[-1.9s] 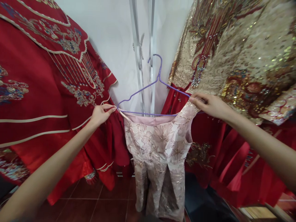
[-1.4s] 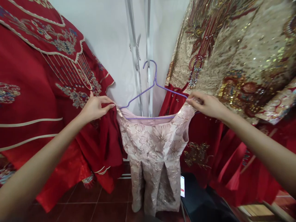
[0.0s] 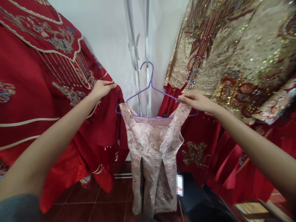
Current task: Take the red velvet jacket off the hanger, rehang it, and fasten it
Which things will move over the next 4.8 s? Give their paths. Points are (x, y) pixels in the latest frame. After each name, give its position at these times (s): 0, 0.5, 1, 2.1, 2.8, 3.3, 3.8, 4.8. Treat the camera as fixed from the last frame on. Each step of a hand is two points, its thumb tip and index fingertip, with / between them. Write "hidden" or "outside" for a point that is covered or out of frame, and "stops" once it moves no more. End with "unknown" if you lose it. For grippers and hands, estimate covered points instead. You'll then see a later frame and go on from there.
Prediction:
red velvet jacket: (111, 122) (118, 130) (120, 129) (130, 119) (147, 112) (149, 110) (148, 113) (150, 124)
pink brocade dress: (153, 155) (148, 180) stops
purple wire hanger: (151, 94) (151, 86) stops
left hand: (117, 86)/(115, 85) (126, 103)/(127, 103) (128, 102)/(129, 102) (127, 103)/(128, 103) (128, 98)/(128, 101) (111, 95)/(112, 93) (117, 109)/(114, 108) (149, 121)/(147, 117)
right hand: (178, 99)/(179, 104) (179, 99)/(174, 109) (137, 120)/(140, 118) (156, 131)/(153, 129) (178, 102)/(188, 104) (188, 110)/(193, 106) (178, 111)/(182, 109) (155, 122)/(155, 119)

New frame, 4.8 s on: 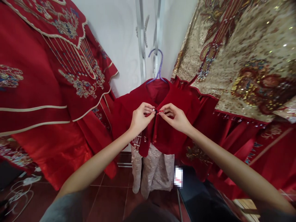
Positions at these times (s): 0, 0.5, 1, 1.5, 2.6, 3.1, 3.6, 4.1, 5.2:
left hand: (155, 113)/(153, 110) (157, 115)/(155, 112) (158, 115)/(157, 113) (158, 114)/(158, 116) (154, 121)/(157, 118) (140, 127)/(149, 128) (139, 130)/(139, 130) (140, 128)/(137, 125) (141, 127)/(140, 125)
right hand: (161, 115)/(161, 112) (161, 112)/(161, 109) (160, 113)/(161, 110) (160, 114)/(163, 107) (171, 136)/(174, 130) (148, 138)/(148, 130) (144, 133)/(148, 130) (144, 129)/(144, 124) (144, 126)/(142, 123)

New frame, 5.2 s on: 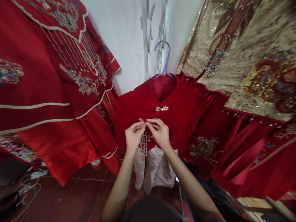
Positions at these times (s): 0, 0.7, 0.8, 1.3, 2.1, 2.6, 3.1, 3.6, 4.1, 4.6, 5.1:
left hand: (146, 125)/(144, 123) (143, 129)/(141, 127) (145, 136)/(144, 136) (151, 142)/(150, 139) (151, 142)/(149, 139) (152, 142)/(150, 139) (152, 142)/(151, 139) (146, 141)/(145, 139) (152, 141)/(150, 140) (146, 131)/(144, 129) (145, 123)/(145, 122)
right hand: (149, 124)/(147, 120) (156, 129)/(153, 125) (158, 133)/(157, 130) (154, 136)/(155, 135) (154, 139)/(155, 138) (154, 138)/(155, 137) (154, 138)/(153, 137) (163, 135)/(161, 134) (155, 140)/(156, 138) (157, 143)/(158, 141) (158, 147)/(158, 145)

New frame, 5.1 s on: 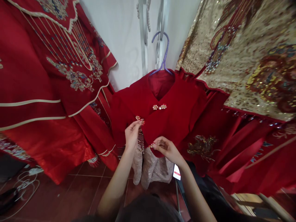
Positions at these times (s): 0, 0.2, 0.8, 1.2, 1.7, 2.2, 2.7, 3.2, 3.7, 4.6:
red velvet jacket: (157, 112) (157, 113) (157, 113) (157, 113) (157, 107) (158, 97) (155, 95) (117, 115) (109, 116) (115, 126)
pink brocade dress: (153, 167) (153, 167) (153, 167) (153, 167) (153, 167) (153, 167) (153, 167) (153, 167) (153, 167) (157, 149)
purple wire hanger: (163, 67) (163, 67) (163, 67) (163, 67) (163, 67) (163, 67) (163, 67) (163, 77) (163, 77) (161, 79)
left hand: (141, 122)/(141, 121) (143, 121)/(146, 123) (161, 110)/(161, 107) (160, 109)/(163, 110) (141, 101)/(144, 84) (130, 90)/(131, 89) (126, 81)/(125, 80) (114, 79)/(114, 78) (104, 81)/(105, 83) (126, 90)/(126, 88)
right hand: (154, 146)/(154, 144) (155, 147)/(155, 144) (162, 147)/(161, 143) (167, 115)/(166, 106) (174, 105)/(175, 85) (187, 102)/(193, 99) (182, 84)/(192, 83) (181, 84)/(184, 88) (181, 84)/(184, 87) (198, 92)/(197, 93)

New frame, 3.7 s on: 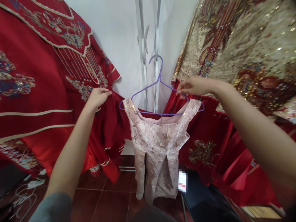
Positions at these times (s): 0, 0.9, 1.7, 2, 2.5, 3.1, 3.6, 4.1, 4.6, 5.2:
red velvet jacket: (114, 123) (119, 132) (116, 138) (119, 147) (131, 147) (129, 148) (130, 149) (127, 148) (126, 147) (120, 149)
pink brocade dress: (156, 153) (157, 151) (158, 154) (159, 163) (172, 169) (172, 165) (172, 166) (170, 164) (171, 160) (167, 159)
left hand: (111, 93)/(111, 94) (129, 100)/(129, 98) (117, 109)/(115, 112) (128, 111)/(126, 114) (142, 118)/(139, 121) (138, 117)/(138, 120) (138, 118)/(138, 121) (141, 119)/(142, 122) (130, 108)/(129, 110) (118, 113)/(118, 114)
right hand: (176, 94)/(179, 96) (192, 100)/(192, 101) (208, 111)/(210, 115) (219, 119)/(220, 122) (230, 113)/(231, 115) (220, 102)/(220, 104) (226, 104)/(225, 106) (196, 94)/(197, 94) (195, 96)/(196, 101) (191, 97)/(196, 102)

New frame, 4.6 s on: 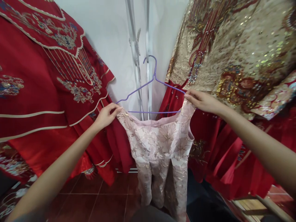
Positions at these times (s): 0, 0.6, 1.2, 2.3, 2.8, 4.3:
red velvet jacket: (119, 147) (114, 149) (114, 137) (123, 121) (129, 106) (152, 105)
pink brocade dress: (161, 157) (158, 157) (154, 156) (151, 151) stops
left hand: (123, 108)/(123, 110) (111, 113)/(112, 115) (128, 96)/(128, 97) (138, 89)/(138, 87) (135, 81)/(133, 76) (129, 90)/(128, 90)
right hand: (184, 96)/(186, 101) (181, 97)/(186, 102) (183, 97)/(186, 101) (159, 106)/(155, 105) (140, 103)/(136, 101) (188, 91)/(185, 89)

